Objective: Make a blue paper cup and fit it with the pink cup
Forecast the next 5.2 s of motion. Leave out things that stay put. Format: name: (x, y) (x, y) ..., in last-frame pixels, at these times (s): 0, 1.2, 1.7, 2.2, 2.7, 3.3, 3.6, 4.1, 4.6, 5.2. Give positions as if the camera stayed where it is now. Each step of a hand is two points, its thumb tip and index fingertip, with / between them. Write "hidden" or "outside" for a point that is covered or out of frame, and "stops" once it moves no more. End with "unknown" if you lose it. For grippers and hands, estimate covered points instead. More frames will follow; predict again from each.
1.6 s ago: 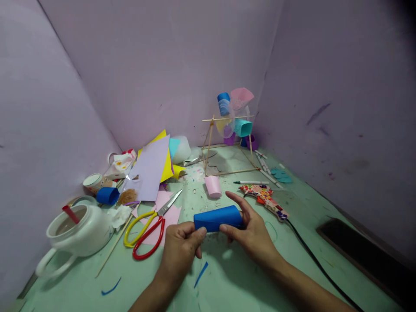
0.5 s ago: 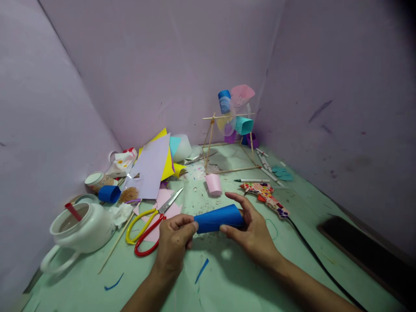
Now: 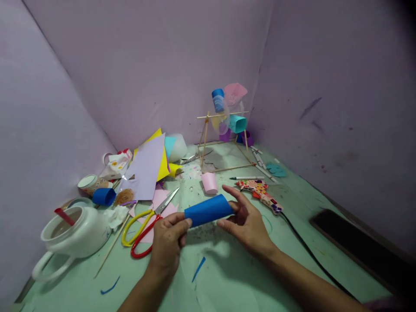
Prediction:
blue paper cup: (208, 211) (216, 215) (212, 220) (178, 198) (188, 199) (200, 211) (202, 216) (206, 218) (212, 203) (207, 213)
pink paper cup: (209, 183) (209, 183) (209, 183) (207, 178) (211, 219) (214, 226) (211, 228) (210, 233) (211, 222) (211, 227)
left hand: (193, 219)/(190, 223) (207, 233)/(202, 208) (205, 235)/(203, 209) (194, 213)/(183, 202) (208, 215)/(190, 192) (216, 224)/(202, 199) (192, 212)/(184, 189) (213, 226)/(213, 204) (191, 207)/(187, 193) (207, 221)/(199, 202)
right hand: (218, 219)/(224, 187) (221, 207)/(220, 197) (210, 225)/(210, 195) (202, 184)/(212, 171) (211, 236)/(204, 208) (209, 236)/(200, 209) (209, 238)/(201, 209) (209, 238)/(198, 216) (207, 231)/(203, 213) (208, 232)/(202, 217)

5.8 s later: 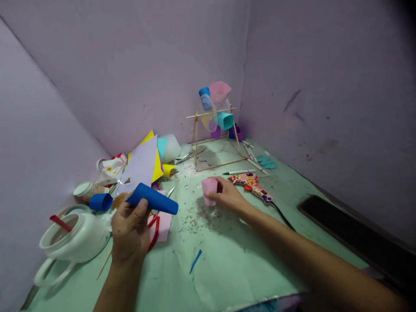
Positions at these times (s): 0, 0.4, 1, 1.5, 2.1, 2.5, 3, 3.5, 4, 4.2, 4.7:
blue paper cup: (153, 199) (174, 211) (190, 211) (193, 198) (194, 206) (194, 204) (196, 202) (194, 204) (194, 205) (196, 201) (198, 199)
pink paper cup: (209, 191) (197, 173) stops
left hand: (147, 197)/(139, 199) (169, 197)/(170, 200) (173, 201)/(172, 196) (184, 208)/(185, 219) (185, 211)/(186, 205) (185, 210)/(188, 209) (183, 210)/(182, 216) (185, 209)/(187, 209) (184, 211)/(185, 215) (186, 211)/(183, 204) (183, 209)/(179, 219)
right hand: (206, 193)/(205, 182) (195, 180)/(200, 168) (198, 213)/(203, 209) (200, 205)/(202, 200) (195, 210)/(197, 211) (196, 209)/(197, 208) (198, 206)/(197, 203) (196, 209)/(197, 209) (195, 209)/(196, 209) (197, 204)/(197, 201) (199, 202)/(199, 200)

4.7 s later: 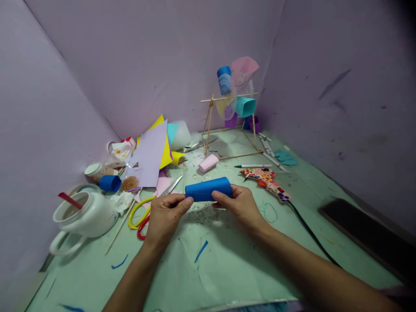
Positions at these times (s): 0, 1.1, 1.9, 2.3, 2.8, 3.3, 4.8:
blue paper cup: (209, 190) (207, 189) (204, 195) (190, 184) (212, 192) (214, 195) (190, 192)
pink paper cup: (208, 163) (208, 163) (208, 163) (208, 163) (208, 163) (208, 163) (206, 200)
left hand: (192, 199)/(188, 208) (193, 198)/(190, 195) (194, 203)/(198, 203) (180, 188)/(177, 186) (203, 198)/(202, 194) (203, 201)/(196, 189) (198, 197)/(193, 187)
right hand: (210, 193)/(209, 191) (209, 194)/(208, 192) (207, 199)/(206, 196) (213, 191)/(214, 178) (207, 207)/(208, 180) (212, 194)/(211, 180) (203, 191)/(199, 189)

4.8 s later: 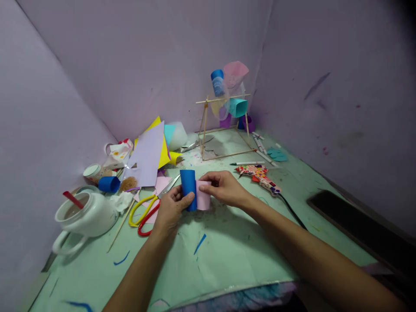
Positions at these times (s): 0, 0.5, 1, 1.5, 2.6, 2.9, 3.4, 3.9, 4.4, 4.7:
blue paper cup: (188, 189) (188, 187) (188, 187) (184, 186) (195, 193) (194, 189) (195, 187) (209, 180) (207, 182) (204, 182)
pink paper cup: (203, 196) (203, 195) (203, 187) (208, 178) (204, 164) stops
left hand: (196, 193)/(191, 184) (196, 192)/(190, 181) (200, 197)/(191, 182) (195, 195)/(186, 182) (200, 201)/(191, 182) (194, 200)/(190, 185) (198, 197)/(191, 186) (185, 188)/(181, 186) (195, 198)/(192, 195) (193, 194)/(191, 202)
right hand: (201, 188)/(196, 186) (200, 189)/(196, 186) (204, 195)/(198, 180) (208, 178)/(207, 167) (203, 189)/(209, 189) (203, 189)/(209, 188) (197, 200)/(196, 175) (210, 177)/(207, 176) (207, 180)/(207, 178) (203, 186)/(205, 179)

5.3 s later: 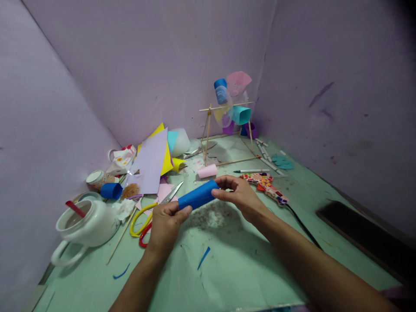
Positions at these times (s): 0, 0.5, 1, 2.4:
blue paper cup: (198, 196) (202, 191) (195, 207) (213, 201)
scissors with red and yellow handles: (146, 218) (146, 218) (146, 218) (159, 209)
left hand: (191, 207)/(183, 222) (185, 201)/(177, 191) (191, 209)/(190, 203) (153, 229)/(157, 212)
right hand: (211, 192)/(212, 185) (208, 194)/(205, 189) (202, 212)/(201, 186) (207, 202)/(209, 199)

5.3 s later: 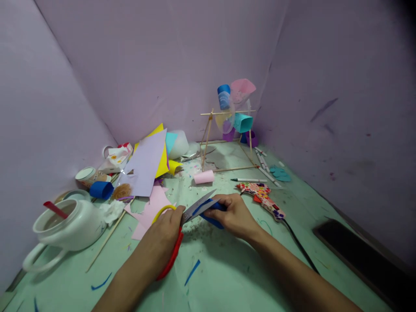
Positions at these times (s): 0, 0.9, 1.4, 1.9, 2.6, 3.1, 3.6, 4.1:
blue paper cup: (213, 215) (211, 211) (203, 217) (191, 204) (209, 195) (196, 220) (194, 228) (196, 222)
scissors with red and yellow handles: (178, 224) (157, 215) (135, 223) stops
left hand: (174, 227)/(188, 213) (156, 213)/(159, 210) (188, 221)/(189, 216) (179, 209)/(175, 210) (175, 208)/(174, 202) (189, 223)/(189, 228) (189, 233)/(192, 223) (192, 225)/(193, 218)
right hand: (205, 214)/(199, 212) (205, 211)/(205, 206) (199, 228)/(194, 220) (205, 208)/(206, 184) (216, 193)/(209, 191) (198, 222)/(201, 220) (198, 243)/(190, 208) (192, 233)/(191, 219)

